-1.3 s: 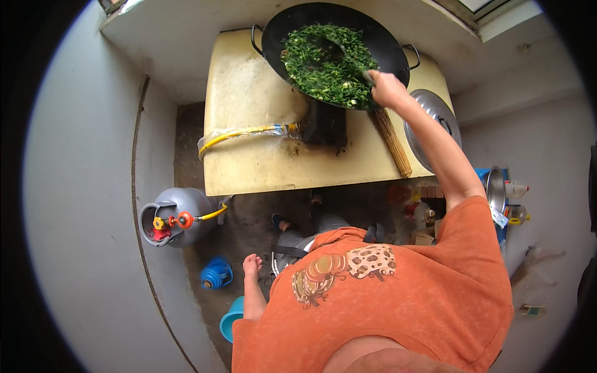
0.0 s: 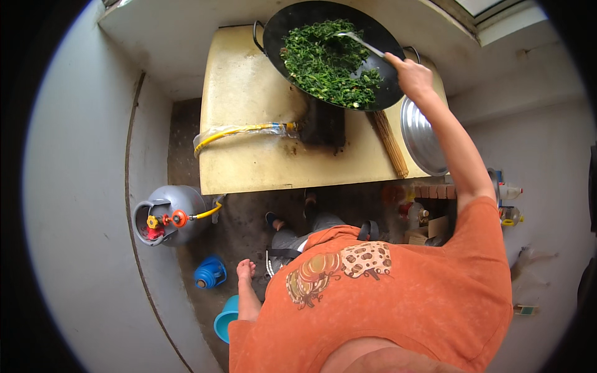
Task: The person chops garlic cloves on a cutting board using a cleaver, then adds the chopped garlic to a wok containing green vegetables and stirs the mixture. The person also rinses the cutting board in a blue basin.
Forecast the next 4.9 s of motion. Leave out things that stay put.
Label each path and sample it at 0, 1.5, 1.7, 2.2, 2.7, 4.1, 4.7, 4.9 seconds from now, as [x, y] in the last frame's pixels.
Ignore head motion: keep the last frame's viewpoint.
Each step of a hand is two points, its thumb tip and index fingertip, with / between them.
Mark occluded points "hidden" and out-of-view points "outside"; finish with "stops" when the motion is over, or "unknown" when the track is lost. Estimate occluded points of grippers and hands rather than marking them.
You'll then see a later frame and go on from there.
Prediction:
long metal spatula with dark handle: [372, 48] [399, 98] [381, 75] [396, 104] [384, 67] [379, 46] [364, 32] [363, 47]
left hand: [247, 258]/[249, 258] [255, 261]/[257, 261] [251, 257]/[252, 256] [254, 269]/[255, 269] [244, 257]/[245, 255] [261, 269]/[262, 268] [262, 254]/[263, 252] [265, 257]/[266, 255]
right hand: [405, 73]/[388, 58] [431, 127]/[417, 107] [410, 101]/[398, 83] [443, 134]/[429, 115] [408, 93]/[401, 79] [397, 55]/[396, 54] [391, 39]/[387, 37] [395, 63]/[386, 49]

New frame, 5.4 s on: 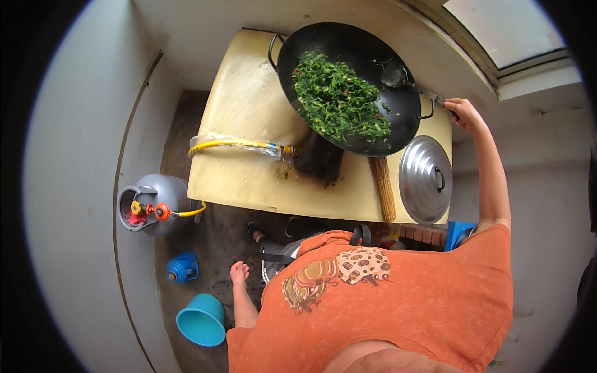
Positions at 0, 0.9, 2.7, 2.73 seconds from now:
long metal spatula with dark handle: [424, 92] [391, 142] [416, 162] [417, 163]
left hand: [240, 263]/[241, 261] [237, 260]/[238, 259] [220, 254]/[222, 253] [219, 256]/[221, 255]
right hand: [444, 102]/[442, 101] [440, 182]/[426, 159] [452, 202]/[444, 183] [457, 206]/[450, 187]

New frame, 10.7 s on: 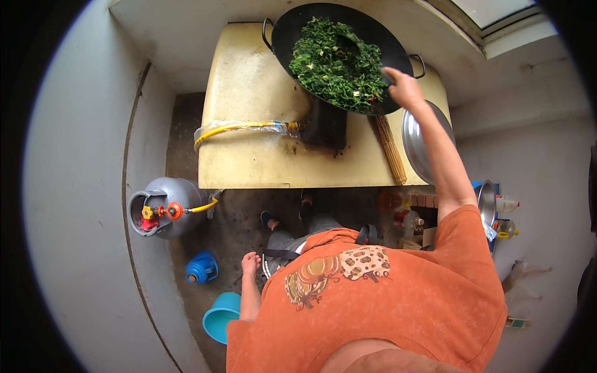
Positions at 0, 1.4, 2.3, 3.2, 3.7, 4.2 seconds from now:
long metal spatula with dark handle: [370, 62] [377, 64] [373, 81] [375, 92] [380, 79] [378, 103]
left hand: [254, 256]/[255, 252] [244, 256]/[245, 253] [244, 252]/[245, 249] [245, 260]/[246, 259] [239, 254]/[240, 252] [244, 261]/[245, 259]
right hand: [395, 86]/[387, 68] [400, 89]/[393, 71] [399, 115]/[395, 96] [409, 118]/[389, 98] [406, 110]/[402, 93] [413, 134]/[399, 114]

